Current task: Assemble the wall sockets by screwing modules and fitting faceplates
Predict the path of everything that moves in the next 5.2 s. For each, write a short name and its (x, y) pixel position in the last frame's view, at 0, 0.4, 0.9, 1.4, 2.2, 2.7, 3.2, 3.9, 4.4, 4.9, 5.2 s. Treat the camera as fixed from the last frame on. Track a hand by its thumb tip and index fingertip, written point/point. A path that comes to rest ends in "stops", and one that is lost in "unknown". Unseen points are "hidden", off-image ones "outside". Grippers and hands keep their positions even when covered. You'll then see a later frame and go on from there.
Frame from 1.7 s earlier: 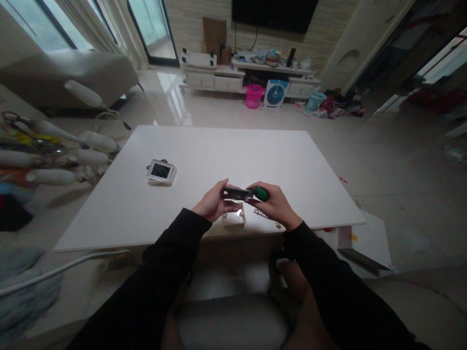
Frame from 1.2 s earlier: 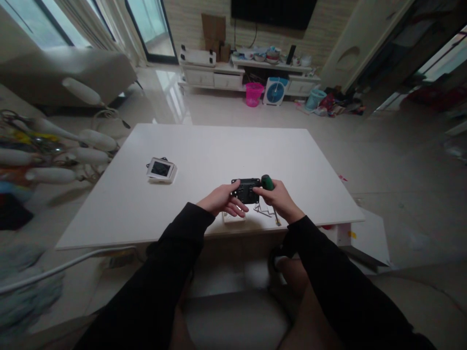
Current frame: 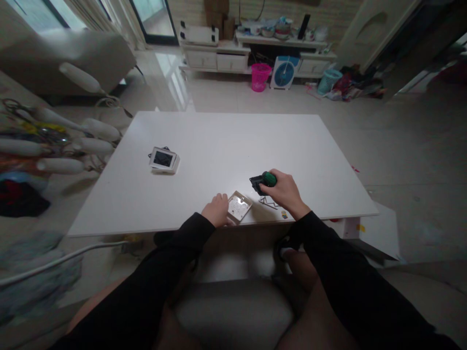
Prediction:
green-handled screwdriver: (272, 180) (272, 180) (270, 181) (264, 185) (256, 189) (274, 187) (264, 195) (263, 197) (267, 187) (246, 202) (244, 199)
black switch module: (258, 184) (259, 191) (258, 193) (252, 201) (245, 203) (243, 195) stops
left hand: (232, 224)/(229, 200) (232, 213)/(235, 203) (228, 210)/(230, 213) (244, 220)/(236, 201) (244, 219)/(234, 203) (239, 217)/(233, 203) (236, 218)/(233, 206) (234, 213)/(230, 205) stops
right hand: (262, 185)/(266, 184) (262, 185)/(267, 185) (261, 186)/(265, 185) (256, 192)/(260, 190) (249, 192)/(253, 189) (274, 194)/(272, 192) (264, 200)/(264, 200) (260, 202)/(264, 201) (267, 192)/(266, 192) (246, 208)/(244, 207) (245, 203)/(242, 201)

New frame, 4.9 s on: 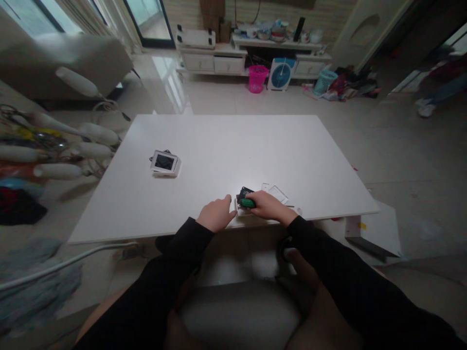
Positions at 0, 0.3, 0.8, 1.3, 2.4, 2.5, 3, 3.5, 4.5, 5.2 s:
green-handled screwdriver: (249, 203) (247, 200) (271, 186) (268, 185) (244, 198) (254, 188) (274, 194) (275, 189) (261, 198) (282, 190)
left hand: (235, 212)/(230, 205) (235, 212)/(230, 206) (235, 213)/(231, 208) (235, 213)/(231, 208) (235, 214)/(231, 208) (236, 213)/(231, 208) (238, 221)/(239, 215) (236, 223)/(237, 216) (235, 223)/(234, 216) (236, 226)/(239, 217)
right hand: (249, 209)/(247, 208) (247, 205)/(245, 202) (265, 192)/(270, 187) (265, 188)/(266, 189) (245, 202)/(243, 198) (252, 193)/(251, 190) (277, 197)/(273, 196) (276, 194)/(274, 193) (260, 204)/(258, 204) (282, 200)/(284, 195)

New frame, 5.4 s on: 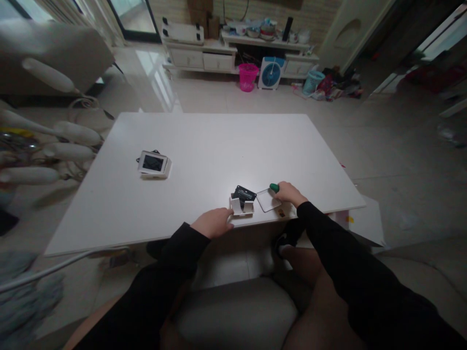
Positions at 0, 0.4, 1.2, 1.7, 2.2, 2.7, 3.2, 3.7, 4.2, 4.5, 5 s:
green-handled screwdriver: (275, 188) (286, 170) (260, 196) (270, 184) (278, 181) (272, 183) (256, 204) (256, 204) (259, 202) (261, 202) (267, 183)
black switch module: (244, 193) (244, 193) (244, 193) (246, 195) (208, 183) (172, 187) (130, 190) stops
white mounting box: (242, 211) (242, 211) (242, 211) (242, 207) (211, 192) (179, 194) (138, 195) stops
square faceplate frame: (268, 199) (271, 178) (243, 202) (242, 201) (210, 187) (178, 188) (136, 189) stops
black socket module: (153, 162) (153, 162) (153, 162) (153, 162) (153, 162) (153, 162) (153, 162) (153, 162) (155, 162) (181, 160) (223, 183)
square faceplate frame: (153, 163) (153, 163) (153, 163) (153, 163) (153, 163) (153, 163) (153, 163) (153, 163) (156, 163) (182, 161) (223, 184)
white mounting box: (155, 172) (155, 172) (155, 172) (155, 172) (155, 172) (155, 172) (155, 172) (155, 172) (159, 169) (185, 166) (226, 191)
left hand: (231, 226)/(233, 217) (229, 224)/(231, 214) (225, 220)/(223, 212) (239, 218)/(233, 187) (212, 202)/(200, 189) unknown
right hand: (277, 198)/(277, 193) (281, 178)/(281, 179) (254, 200)/(252, 197) (258, 187)/(259, 186) (261, 183)/(262, 183) (257, 184)/(258, 185) (250, 204)/(250, 201) (249, 208)/(249, 204) (251, 207)/(250, 204) (251, 207)/(251, 203) (264, 192)/(258, 184)

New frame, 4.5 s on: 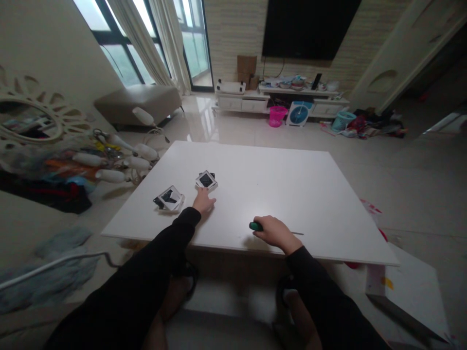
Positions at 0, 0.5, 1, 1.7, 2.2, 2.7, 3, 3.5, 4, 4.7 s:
green-handled screwdriver: (258, 227) (267, 212) (278, 206) (273, 207) (271, 207) (261, 207) stops
black socket module: (207, 180) (235, 205) (242, 220) (239, 221) (238, 221) (238, 221) (239, 221) (242, 221) (246, 211) (239, 206)
square faceplate frame: (207, 181) (235, 206) (241, 221) (238, 222) (238, 222) (238, 222) (238, 222) (242, 221) (247, 211) (243, 203)
white mounting box: (207, 186) (235, 212) (240, 227) (236, 229) (235, 229) (234, 229) (234, 229) (237, 228) stops
left hand: (214, 200)/(210, 191) (230, 226)/(230, 217) (236, 240)/(237, 229) (235, 246)/(238, 237) (231, 239)/(234, 233) unknown
right hand: (255, 232)/(256, 229) (271, 220)/(267, 212) (281, 208)/(282, 206) (279, 209)/(282, 205) (278, 209)/(284, 202) (263, 215)/(264, 217) (251, 219)/(254, 219) (254, 223)/(252, 223) (257, 213)/(257, 215) (252, 204)/(256, 207)

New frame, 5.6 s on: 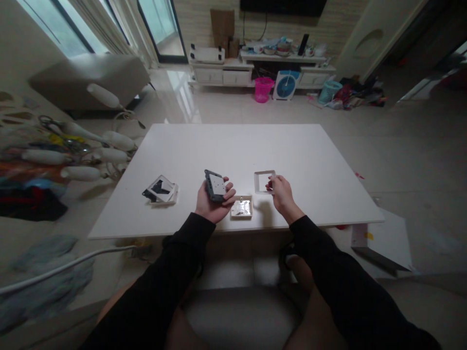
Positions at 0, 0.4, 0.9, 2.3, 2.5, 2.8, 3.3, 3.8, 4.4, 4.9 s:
black socket module: (215, 186) (211, 184) (207, 186) (261, 179) (266, 183) (263, 185) stops
square faceplate frame: (265, 182) (261, 192) (259, 202) (263, 205) (263, 205) (263, 205) (263, 205) (263, 205) hidden hidden
white mounting box: (242, 207) (242, 207) (242, 207) (242, 207) (242, 206) (243, 207) (242, 206) (243, 206) (242, 204) (238, 192)
left hand: (217, 177)/(226, 180) (210, 179)/(217, 181) (203, 177)/(219, 173) (237, 194)/(239, 189) (236, 209)/(239, 204) (236, 218)/(241, 210) (235, 220)/(241, 214) (234, 220)/(240, 213) (238, 200)/(236, 203) (226, 194)/(234, 192)
right hand: (269, 176)/(269, 179) (263, 191)/(262, 194) (267, 205)/(262, 208) (260, 179)/(262, 179) (264, 180)/(268, 181) (262, 181)/(266, 182) (263, 187)/(265, 181) (256, 199)/(257, 188) (246, 214)/(243, 193) (248, 203)/(232, 193)

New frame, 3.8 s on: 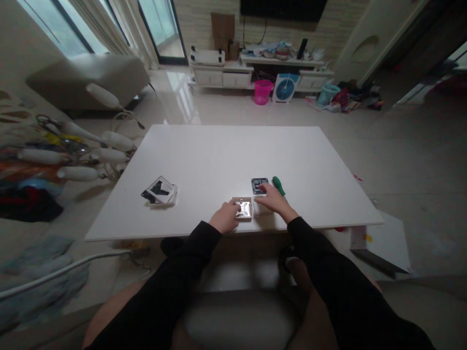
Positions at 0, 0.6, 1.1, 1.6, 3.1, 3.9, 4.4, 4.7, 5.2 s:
white mounting box: (243, 208) (242, 206) (239, 194) (237, 194) (241, 205) stops
left hand: (235, 222)/(240, 215) (238, 202)/(237, 204) (226, 196)/(234, 194) unknown
right hand: (256, 200)/(257, 189) (247, 216)/(243, 194) (248, 205)/(232, 195) (248, 205)/(231, 199) (245, 211)/(246, 196) (249, 207)/(247, 198) (249, 207)/(248, 200) (257, 201)/(256, 194) (256, 196)/(253, 187)

